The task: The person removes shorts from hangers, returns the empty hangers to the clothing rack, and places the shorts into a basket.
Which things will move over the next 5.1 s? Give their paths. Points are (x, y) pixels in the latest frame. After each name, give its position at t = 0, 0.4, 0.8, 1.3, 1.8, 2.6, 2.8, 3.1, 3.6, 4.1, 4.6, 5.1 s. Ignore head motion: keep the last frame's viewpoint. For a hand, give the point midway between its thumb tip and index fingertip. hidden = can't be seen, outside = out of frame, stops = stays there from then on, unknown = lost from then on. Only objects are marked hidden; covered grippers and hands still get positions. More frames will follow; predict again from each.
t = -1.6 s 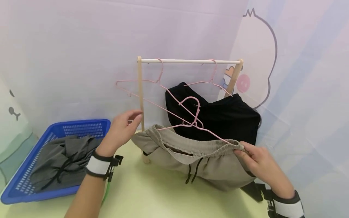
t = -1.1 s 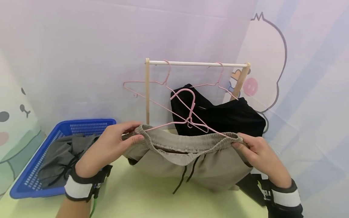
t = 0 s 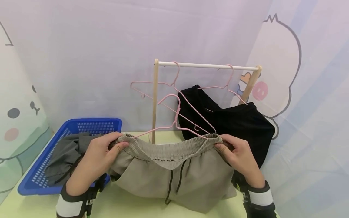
khaki shorts: (172, 173) (171, 173) (169, 174) (166, 176) (162, 177) (164, 174) (165, 175) stops
pink hanger: (174, 129) (173, 130) (171, 131) (163, 137) (156, 141) (151, 138) (151, 138) (150, 137) stops
left hand: (131, 142) (131, 142) (132, 143) (143, 146) (149, 145) (145, 142) stops
right hand: (216, 144) (213, 143) (211, 145) (205, 146) (199, 149) (206, 146) (211, 146) (215, 147) (219, 152) (216, 162) (208, 167) (228, 136)

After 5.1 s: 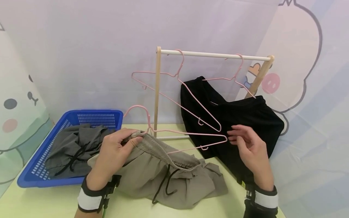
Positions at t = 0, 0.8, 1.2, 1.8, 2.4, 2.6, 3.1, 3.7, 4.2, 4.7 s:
khaki shorts: (164, 174) (165, 174) (166, 174) (167, 174) (166, 174) (166, 174) (172, 179) (177, 182) stops
pink hanger: (151, 131) (156, 134) (164, 131) (210, 121) (228, 117) (229, 115) (231, 113) (237, 109) (260, 97) (268, 94)
left hand: (145, 136) (149, 138) (146, 137) (141, 136) (137, 136) (138, 136) (158, 145) (158, 144) (153, 127) (157, 108)
right hand: (234, 132) (208, 142) (217, 138) (256, 133) (272, 137) (272, 137) (274, 137) (279, 136) (299, 136) (305, 137)

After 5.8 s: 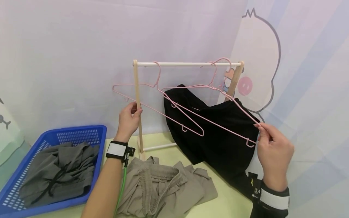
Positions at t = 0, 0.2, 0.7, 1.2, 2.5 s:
pink hanger: (221, 96) (209, 91) (191, 84) (186, 92) (184, 91)
left hand: (144, 107) (144, 107) (144, 108) (144, 107) (138, 110)
right hand: (261, 124) (252, 115) (229, 103) (222, 112) (225, 112)

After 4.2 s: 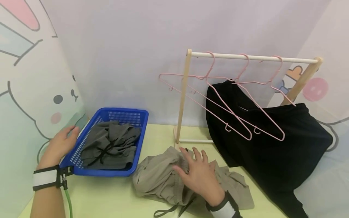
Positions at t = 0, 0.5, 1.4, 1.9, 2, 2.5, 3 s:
khaki shorts: (183, 183) (185, 182) (186, 183) (190, 181) (193, 181) (188, 176) (146, 119)
left hand: (78, 126) (76, 142) (80, 142) stops
right hand: (180, 155) (171, 168) (173, 177) (188, 173) (191, 172) (199, 155) (172, 94)

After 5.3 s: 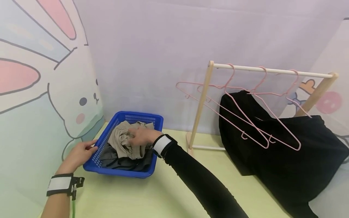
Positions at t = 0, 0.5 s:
right hand: (130, 135) (144, 127)

